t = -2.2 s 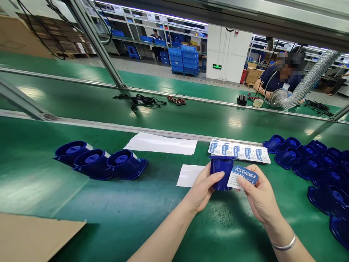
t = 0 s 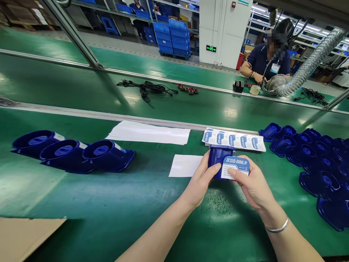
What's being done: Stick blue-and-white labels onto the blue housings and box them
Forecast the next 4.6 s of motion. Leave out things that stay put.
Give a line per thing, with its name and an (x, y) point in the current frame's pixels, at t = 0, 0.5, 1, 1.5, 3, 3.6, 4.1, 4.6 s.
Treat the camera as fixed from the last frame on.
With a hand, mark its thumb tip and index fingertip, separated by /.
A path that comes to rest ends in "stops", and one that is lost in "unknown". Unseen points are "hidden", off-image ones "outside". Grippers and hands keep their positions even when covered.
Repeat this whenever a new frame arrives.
blue-and-white label: (236, 168) (236, 168) (235, 168) (235, 168) (226, 165) (227, 166) (225, 167) (221, 170)
left hand: (220, 161)/(218, 147) (220, 161)/(217, 147) (226, 167)/(221, 148) (226, 165)/(220, 147) (217, 159)/(214, 149) (219, 159)/(218, 152) (216, 159)/(220, 158) (211, 160)/(216, 159)
right hand: (229, 170)/(233, 164) (230, 170)/(233, 164) (230, 169)/(233, 164) (229, 170)/(232, 164) (239, 163)/(235, 165) (239, 163)/(243, 179) (239, 164)/(244, 179) (234, 167)/(238, 181)

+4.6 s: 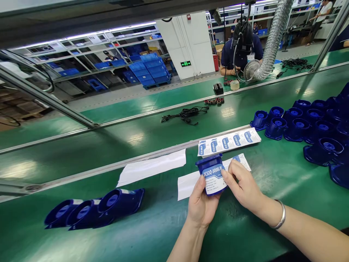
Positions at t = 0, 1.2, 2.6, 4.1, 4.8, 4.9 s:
blue plastic housing: (212, 175) (224, 191) (228, 186) (231, 178) (231, 176) (231, 176)
blue-and-white label: (214, 179) (223, 197) (225, 188) (229, 181) (229, 178) (229, 178)
left hand: (203, 174)/(210, 169) (222, 176)/(231, 174) (235, 190)/(235, 172) (222, 170)/(230, 165) (230, 179)/(230, 163) (232, 181)/(230, 162)
right hand: (224, 172)/(233, 183) (228, 170)/(215, 161) (226, 169)/(226, 151) (235, 160)/(234, 143) (236, 155)/(236, 140) (235, 155)/(237, 140)

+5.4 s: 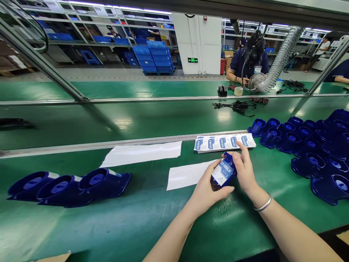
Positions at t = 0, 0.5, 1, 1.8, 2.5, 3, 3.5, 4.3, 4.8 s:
blue plastic housing: (224, 171) (220, 172) (217, 172) (221, 168) (223, 164) (218, 168) (216, 167) (127, 181) (126, 180)
blue-and-white label: (222, 172) (216, 175) (214, 178) (218, 171) (222, 166) (216, 169) (220, 167) (168, 171) (136, 173)
left hand: (231, 183)/(223, 161) (227, 181)/(217, 161) (216, 167)/(215, 159) (215, 167)/(216, 160) (224, 179)/(216, 157) (224, 176)/(211, 158) (222, 176)/(204, 155) (139, 175)/(110, 174) (224, 183)/(218, 161)
right hand: (234, 154)/(236, 142) (233, 161)/(232, 145) (226, 169)/(227, 150) (236, 161)/(231, 146) (237, 153)/(232, 144) (232, 159)/(229, 148) (235, 158)/(230, 147) (231, 155)/(228, 148) (233, 162)/(232, 163)

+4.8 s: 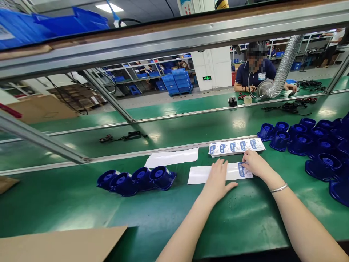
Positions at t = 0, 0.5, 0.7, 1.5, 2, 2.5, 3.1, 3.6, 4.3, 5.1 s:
white label backing strip: (210, 174) (210, 174) (210, 174) (209, 171) (199, 157) (172, 157) stops
blue-and-white label: (244, 170) (247, 148) (248, 131) (248, 131) (254, 133) (259, 130) (259, 130) (299, 118) outside (248, 131)
blue plastic housing: hidden hidden hidden hidden hidden hidden hidden hidden outside (241, 156)
sheet of blue-and-white labels: (237, 146) (237, 146) (237, 146) (229, 145) (237, 146) (236, 147) (235, 146) (232, 144) stops
left hand: (235, 183)/(229, 162) (233, 173)/(233, 161) (229, 174)/(234, 161) (227, 171)/(237, 163) (221, 158)/(228, 148) (193, 154)/(193, 147) (196, 159)/(196, 150) (212, 159)/(219, 149) (248, 178)/(247, 179) (232, 157)/(251, 159)
right hand: (243, 164)/(243, 165) (251, 143)/(249, 145) (253, 139)/(253, 134) (252, 147)/(254, 136) (255, 148)/(259, 137) (256, 147)/(262, 135) (256, 147)/(262, 135) unknown

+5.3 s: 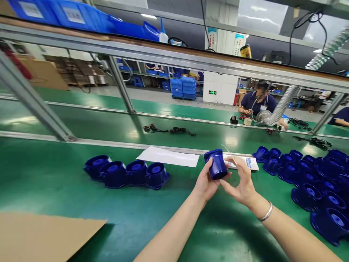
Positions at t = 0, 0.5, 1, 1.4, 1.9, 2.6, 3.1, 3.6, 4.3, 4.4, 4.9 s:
blue-and-white label: (227, 151) (234, 167) (235, 176) (232, 178) stops
blue plastic housing: (216, 164) (216, 170) (220, 172) stops
left hand: (213, 158)/(222, 160) (217, 172)/(218, 165) (222, 175)/(221, 163) (221, 173)/(221, 165) (220, 174)/(220, 166) (220, 174)/(219, 167) (221, 173)/(219, 166) (221, 174)/(218, 166) (226, 177)/(220, 166) stops
right hand: (223, 179)/(235, 161) (235, 165)/(239, 159) (231, 175)/(237, 174) (229, 176)/(233, 177) stops

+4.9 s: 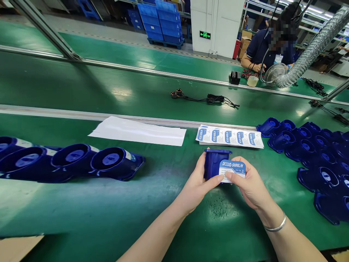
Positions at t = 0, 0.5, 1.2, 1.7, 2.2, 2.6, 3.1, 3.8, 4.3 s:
blue-and-white label: (232, 171) (230, 171) (226, 171) (226, 177) (222, 181) (219, 179) (222, 180) (227, 182) (228, 181)
blue plastic housing: (216, 165) (215, 167) (213, 162) (218, 170) (216, 175) (215, 172) (224, 176) (231, 180) (231, 179)
left hand: (223, 172)/(213, 147) (222, 169)/(216, 152) (218, 168)/(214, 155) (216, 173)/(217, 165) (209, 176)/(213, 171) (206, 172)/(214, 161) (216, 167)/(235, 176) (224, 178)/(230, 171) (234, 196)/(235, 172)
right hand: (226, 173)/(231, 168) (225, 171)/(228, 168) (234, 165)/(240, 177) (239, 171)/(248, 188) (237, 173)/(245, 189) (231, 172)/(238, 182) (247, 163)/(241, 152) (239, 161)/(241, 148) (239, 160)/(242, 147)

